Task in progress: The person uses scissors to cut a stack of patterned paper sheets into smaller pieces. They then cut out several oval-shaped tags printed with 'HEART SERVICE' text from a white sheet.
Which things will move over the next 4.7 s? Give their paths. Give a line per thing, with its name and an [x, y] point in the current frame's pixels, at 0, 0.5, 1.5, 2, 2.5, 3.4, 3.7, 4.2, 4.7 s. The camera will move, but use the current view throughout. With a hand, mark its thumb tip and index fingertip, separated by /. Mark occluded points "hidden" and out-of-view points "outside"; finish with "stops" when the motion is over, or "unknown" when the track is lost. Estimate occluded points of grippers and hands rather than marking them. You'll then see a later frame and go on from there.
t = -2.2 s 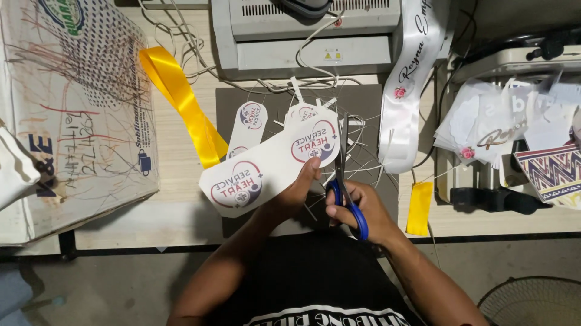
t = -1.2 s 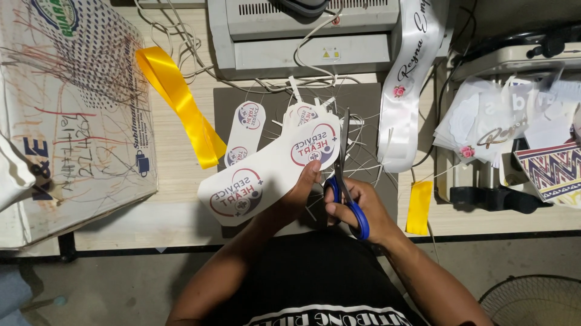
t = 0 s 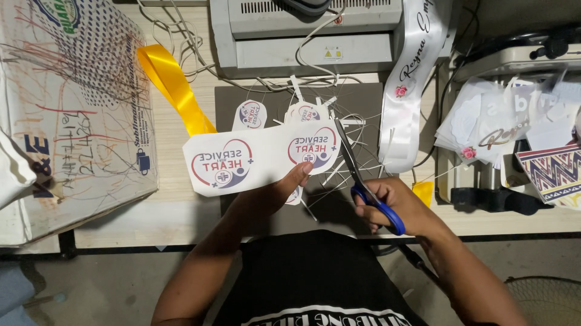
blue-handled scissors: [358, 181] [361, 182] [334, 190] [340, 190] [339, 192] [337, 189] [339, 191] [340, 191] [348, 196]
white HEART SERVICE paper tag: [264, 157] [257, 130] [267, 111] [272, 108] [275, 108] [289, 120] [295, 123] [303, 134] [310, 145]
left hand: [310, 164]/[309, 165] [298, 166]/[300, 156] [310, 162]/[311, 146] [308, 164]/[308, 118] [307, 168]/[308, 121] [306, 172]/[309, 153] [294, 133]/[292, 108] [300, 145]/[299, 123] [307, 154]/[307, 131]
right hand: [359, 212]/[364, 211] [364, 215]/[370, 214] [326, 220]/[330, 218] [337, 219]/[343, 219] [333, 222]/[341, 223] [327, 215]/[336, 217] [326, 217]/[333, 215] [328, 214]/[332, 213] [327, 211]/[322, 197]

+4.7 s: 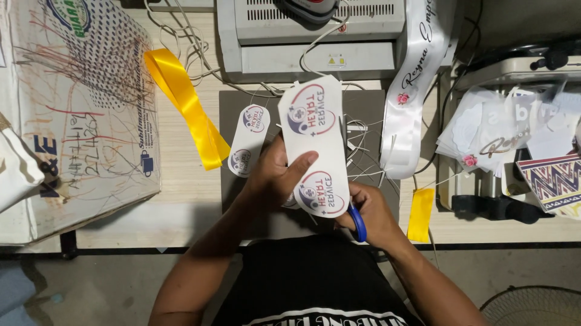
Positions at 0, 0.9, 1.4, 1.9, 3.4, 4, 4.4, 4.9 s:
blue-handled scissors: [351, 199] [362, 205] [357, 187] [359, 180] [375, 183] [335, 189] [338, 185] [339, 185]
white HEART SERVICE paper tag: [315, 148] [325, 167] [322, 169] [323, 177] [298, 170] [269, 146] [271, 166] [276, 172]
left hand: [312, 156]/[312, 133] [323, 174]/[323, 153] [318, 173]/[318, 151] [319, 181]/[323, 161] [285, 162]/[307, 161] [317, 149]/[320, 146] [323, 156]/[330, 152] [324, 157]/[332, 152]
right hand: [330, 213]/[325, 200] [330, 213]/[328, 197] [338, 210]/[334, 195] [343, 208]/[334, 188] [371, 218]/[379, 215] [324, 215]/[330, 215] [325, 216]/[326, 210] [325, 214]/[327, 211]

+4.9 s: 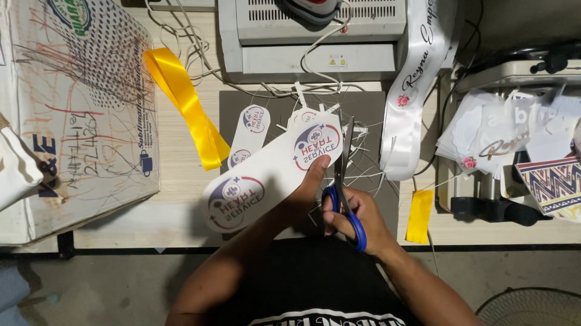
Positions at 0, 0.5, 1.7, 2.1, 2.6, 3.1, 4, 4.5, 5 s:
blue-handled scissors: [340, 187] [349, 190] [362, 186] [368, 184] [346, 192] [345, 193] [344, 193] [348, 186] [349, 183]
white HEART SERVICE paper tag: [276, 173] [267, 163] [272, 145] [271, 141] [285, 114] [298, 103] [299, 100] [313, 116] [315, 122]
left hand: [325, 159]/[333, 153] [320, 159]/[322, 143] [315, 180]/[321, 143] [314, 180]/[325, 136] [314, 150]/[312, 133] [315, 155]/[318, 144] [314, 157]/[316, 138] [322, 169]/[325, 152] [323, 173]/[325, 157]
right hand: [326, 216]/[328, 213] [339, 216]/[344, 216] [363, 219]/[366, 216] [376, 221]/[379, 215] [338, 219]/[344, 218] [332, 223]/[339, 220] [333, 218]/[340, 220] [334, 214]/[340, 214] [333, 207]/[339, 207]

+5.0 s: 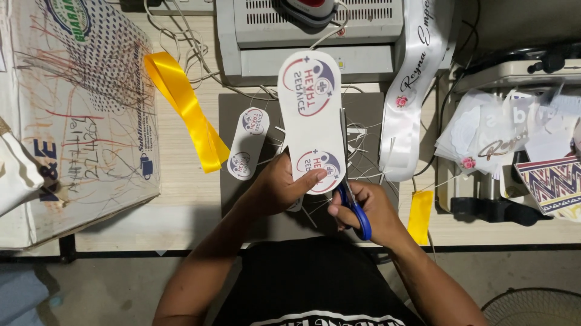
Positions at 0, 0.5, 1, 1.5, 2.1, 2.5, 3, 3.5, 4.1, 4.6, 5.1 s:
blue-handled scissors: [347, 185] [350, 182] [355, 185] [358, 181] [376, 150] [350, 159] [353, 160] [348, 160] [346, 159] [355, 158] [368, 151]
white HEART SERVICE paper tag: [312, 124] [317, 132] [324, 144] [324, 153] [299, 173] [220, 151] [230, 152] stops
white HEART SERVICE paper tag: [292, 148] [292, 148] [292, 148] [292, 148] [292, 148] [292, 148] [292, 148] [301, 148] [296, 151] [279, 140] [296, 155]
left hand: [321, 175]/[322, 159] [323, 181]/[328, 172] [326, 190]/[333, 179] [325, 195]/[334, 181] [296, 196]/[299, 185] [236, 164]/[231, 155] [289, 167]/[281, 153] [305, 160]/[288, 141] [288, 149]/[283, 149] [272, 146]/[269, 142] [291, 162]/[292, 160]
right hand: [331, 209]/[337, 209] [332, 204]/[340, 208] [333, 201]/[333, 201] [335, 196]/[337, 200] [350, 165]/[355, 162] [336, 172]/[342, 171] [340, 169]/[348, 170] [337, 170]/[347, 171] [335, 171]/[344, 171] [337, 169]/[347, 170] [337, 167]/[341, 162]

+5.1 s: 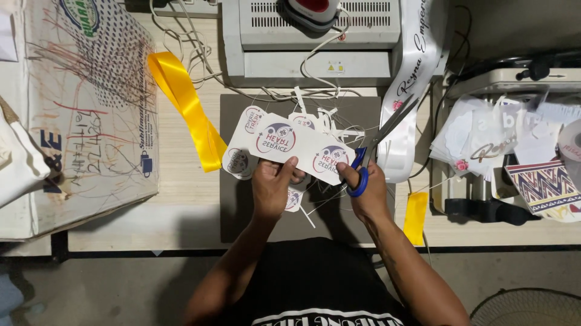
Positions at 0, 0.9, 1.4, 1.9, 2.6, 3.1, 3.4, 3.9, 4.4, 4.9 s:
blue-handled scissors: [370, 149] [335, 178] [331, 178] [348, 170] [360, 169] [374, 140] [353, 164] [342, 190] [347, 186] [349, 196]
white HEART SERVICE paper tag: [302, 149] [264, 153] [275, 164] [296, 145] [330, 176] [333, 179] [273, 123] [279, 115] [279, 115] [288, 106]
left hand: [295, 159]/[296, 156] [306, 150]/[311, 146] [321, 161]/[328, 168] [281, 175]/[305, 153] [322, 204]/[331, 170] [336, 206]/[335, 188] [306, 159]/[304, 147] [317, 147]/[311, 134] stops
right hand: [341, 164]/[344, 160] [321, 205]/[320, 196] [316, 211]/[315, 201] [334, 198]/[329, 189] [338, 187]/[335, 174] [346, 158]/[346, 151] [338, 186]/[339, 177] [323, 219]/[324, 205] [326, 215]/[328, 209] [338, 221]/[341, 220]

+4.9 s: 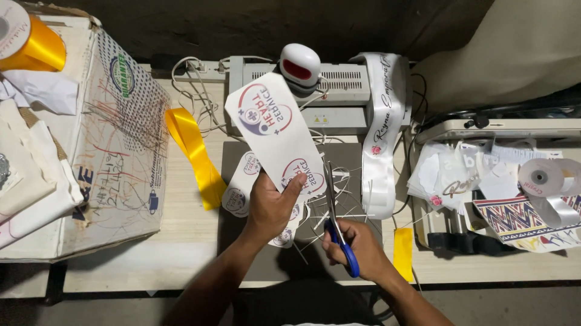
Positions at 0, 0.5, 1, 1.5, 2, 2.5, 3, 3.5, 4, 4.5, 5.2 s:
blue-handled scissors: [333, 222] [334, 224] [331, 224] [328, 217] [327, 216] [333, 209] [339, 205] [340, 204] [344, 192] [358, 193] [323, 209]
white HEART SERVICE paper tag: [281, 140] [285, 139] [283, 136] [296, 156] [295, 154] [302, 163] [310, 178] [312, 181] [314, 186] [301, 189] [267, 183]
left hand: [303, 177]/[301, 164] [302, 177]/[300, 162] [299, 172]/[295, 158] [306, 188]/[307, 176] [306, 186]/[307, 176] [312, 195]/[314, 188] [316, 208]/[320, 199] [316, 211]/[317, 195] [312, 217]/[317, 200] [292, 216]/[298, 197] [312, 192]/[308, 185]
right hand: [325, 245]/[328, 244] [327, 247]/[333, 250] [324, 249]/[331, 252] [317, 246]/[321, 241] [317, 240]/[324, 241] [317, 229]/[317, 226] [320, 223]/[317, 215] [321, 220]/[319, 215] [332, 214]/[336, 217] [354, 219]/[363, 221] [315, 231]/[318, 232]

